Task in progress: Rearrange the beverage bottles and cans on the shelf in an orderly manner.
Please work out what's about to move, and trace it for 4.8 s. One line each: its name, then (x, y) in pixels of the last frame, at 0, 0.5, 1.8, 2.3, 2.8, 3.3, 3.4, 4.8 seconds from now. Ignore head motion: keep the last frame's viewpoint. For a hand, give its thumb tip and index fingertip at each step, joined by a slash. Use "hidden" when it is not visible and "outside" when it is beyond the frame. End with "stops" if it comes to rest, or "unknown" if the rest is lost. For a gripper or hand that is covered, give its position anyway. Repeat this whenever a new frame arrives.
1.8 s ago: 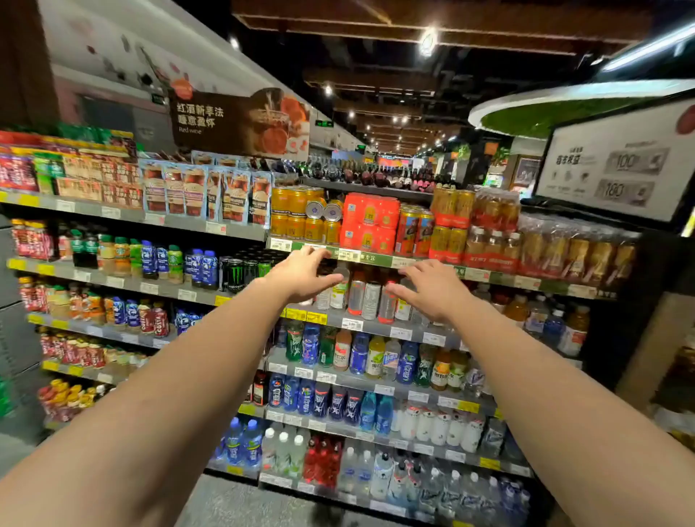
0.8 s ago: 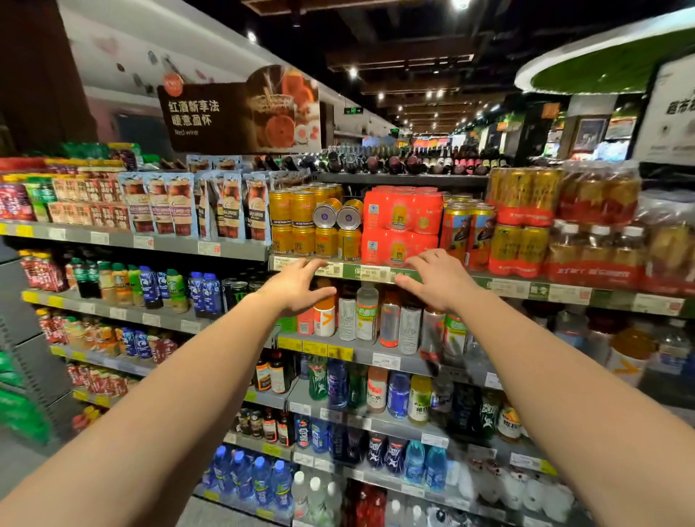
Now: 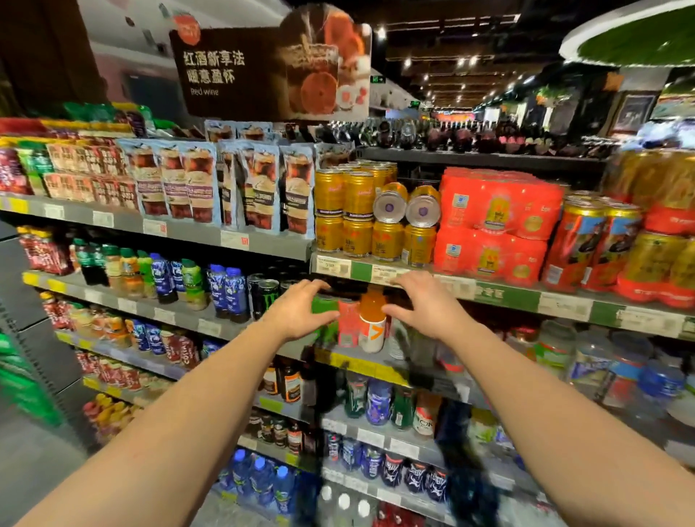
orange drink bottle with white cap: (372, 321) (372, 321) (372, 319) (371, 322) (392, 333) (433, 347) (438, 349) (397, 325)
slim silver can: (400, 337) (400, 337) (400, 337) (400, 337) (400, 337) (404, 320) (403, 320) (372, 317)
left hand: (339, 311)/(327, 285) (300, 326)/(293, 306) (342, 316)/(342, 294) (345, 314)/(346, 297) (365, 315)/(370, 299) (410, 330)/(395, 318) (412, 330)/(393, 320) (379, 318)/(364, 311)
right hand: (383, 307)/(393, 279) (317, 327)/(332, 304) (361, 308)/(380, 311) (353, 315)/(376, 312) (377, 321)/(398, 321) (423, 334)/(440, 336) (428, 336)/(444, 339) (385, 315)/(408, 314)

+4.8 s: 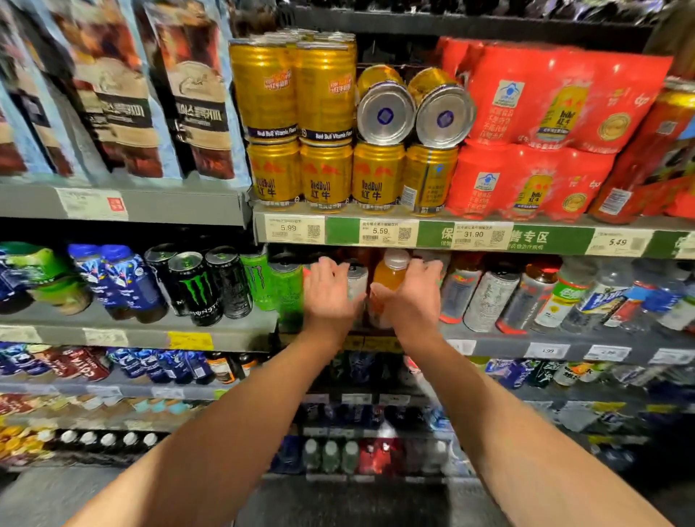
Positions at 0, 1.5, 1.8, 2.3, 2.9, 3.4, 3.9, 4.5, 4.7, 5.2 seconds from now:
orange drink bottle with white cap: (388, 287) (396, 288) (394, 300) (352, 317) (295, 329) (349, 326) (467, 314) (492, 295) stops
slim silver can: (491, 299) (491, 302) (505, 307) (436, 303) (385, 294) (379, 293) stops
clear bottle with green label: (432, 262) (432, 262) (432, 262) (432, 262) (432, 262) (432, 262) (432, 262) (433, 277) (430, 277) (441, 286)
left hand: (370, 288)/(342, 277) (416, 285)/(389, 272) (414, 303)/(389, 275) (362, 320)/(330, 304) (302, 331)/(269, 311) (366, 334)/(334, 307) (506, 327)/(474, 296) (451, 274)/(425, 268) (448, 271)/(420, 273) (461, 297)/(440, 273)
right hand: (375, 281)/(405, 273) (483, 314)/(514, 289) (490, 314)/(507, 305) (426, 306)/(457, 287) (371, 286)/(404, 274) (389, 321)/(395, 287) (462, 343)/(479, 301) (480, 306)/(494, 300) (480, 293)/(503, 281) (486, 305)/(498, 307)

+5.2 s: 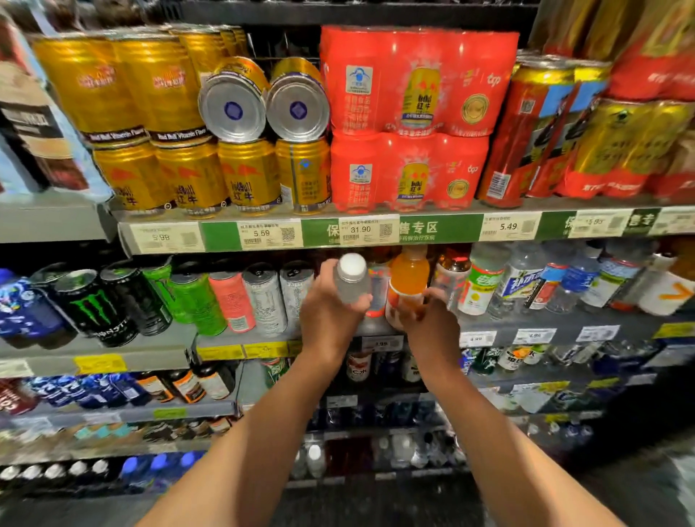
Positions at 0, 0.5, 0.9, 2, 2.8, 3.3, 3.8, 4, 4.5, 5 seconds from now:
clear bottle with green label: (352, 284) (387, 303) (520, 336) outside outside outside (663, 275) (664, 273) (655, 286) (655, 286)
orange drink bottle with white cap: (671, 283) (671, 283) (671, 283) outside outside (694, 291) (635, 299) (626, 305) (551, 335) (382, 336)
left hand: (369, 294)/(346, 271) (418, 324)/(384, 269) (529, 337)/(493, 293) outside/(690, 252) outside outside/(678, 278) (645, 304)/(639, 288) (641, 310)/(618, 292) (576, 333)/(537, 323) (405, 328)/(363, 330)
right hand: (400, 300)/(414, 301) (377, 340)/(391, 292) (503, 357)/(521, 325) outside outside outside (678, 286)/outside (676, 286)/outside (621, 301)/(642, 284) (444, 317)/(457, 304)

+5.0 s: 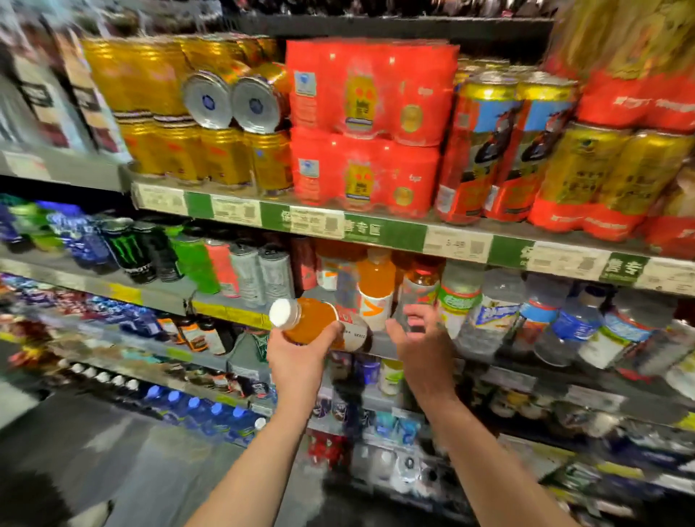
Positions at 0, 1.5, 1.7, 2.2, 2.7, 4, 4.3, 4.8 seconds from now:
orange drink bottle with white cap: (319, 324) (260, 296) (266, 297) (304, 279) (324, 277) stops
red-capped bottle with silver label: (349, 281) (343, 271) (337, 271) (362, 298) (383, 312) outside outside outside
left hand: (338, 321)/(302, 314) (259, 296)/(245, 285) (271, 300)/(255, 285) (320, 278)/(294, 259) (340, 276)/(305, 256) (593, 406)/(598, 381) outside outside
right hand: (386, 323)/(398, 312) (334, 271)/(362, 273) (328, 271)/(341, 276) (334, 304)/(379, 289) (361, 323)/(390, 302) (664, 445)/outside outside outside

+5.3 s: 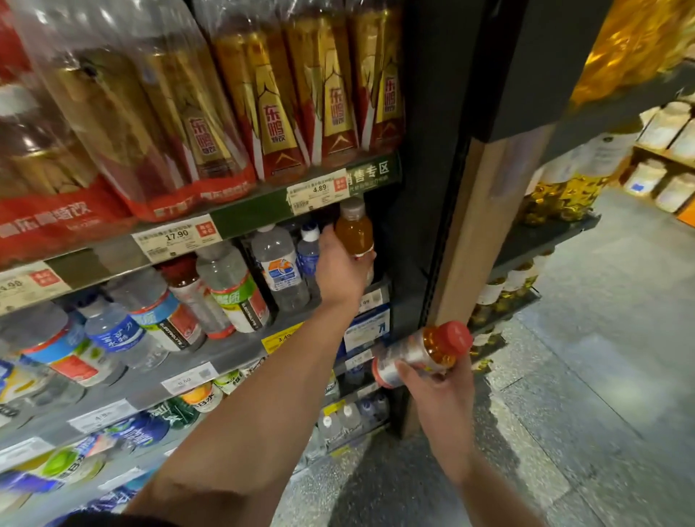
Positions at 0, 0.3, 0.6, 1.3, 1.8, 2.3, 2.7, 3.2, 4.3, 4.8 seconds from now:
red-capped bottle with silver label: (420, 354) (418, 329) (400, 276) (351, 252) stops
orange drink bottle with white cap: (355, 239) (362, 264) (314, 295) (227, 344) (137, 397) outside outside outside outside outside
left hand: (375, 252)/(339, 224) (379, 281)/(351, 247) (344, 301)/(290, 277) (244, 349)/(202, 334) (148, 399)/(107, 383) outside outside outside outside outside
right hand: (392, 365)/(426, 338) (389, 341)/(424, 315) (370, 291)/(404, 263) (339, 269)/(357, 247) (237, 352)/(251, 332) (5, 457)/(15, 437) outside outside outside outside

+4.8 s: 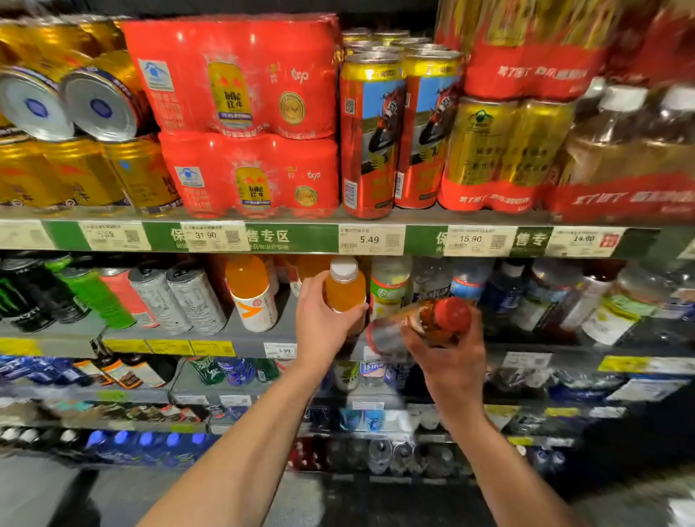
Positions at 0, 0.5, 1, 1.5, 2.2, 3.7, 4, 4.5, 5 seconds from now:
red-capped bottle with silver label: (418, 325) (418, 330) (427, 338) (475, 357) (654, 379) (554, 305) (547, 298) stops
clear bottle with blue and red label: (542, 294) (542, 294) (542, 294) (542, 294) (542, 294) (460, 343) (456, 349) (421, 356) (348, 336)
left hand: (367, 303)/(336, 272) (375, 294)/(330, 275) (360, 313)/(329, 288) (398, 336)/(379, 319) (564, 308)/(531, 281) (491, 353)/(451, 333) (488, 357)/(446, 339) (448, 358)/(414, 355) (367, 341)/(332, 336)
right hand: (402, 332)/(443, 299) (402, 336)/(438, 302) (411, 341)/(445, 307) (455, 354)/(500, 333) (642, 374)/(692, 365) (538, 305)/(564, 288) (530, 294)/(567, 283) (540, 301)/(567, 286) (413, 293)/(442, 283)

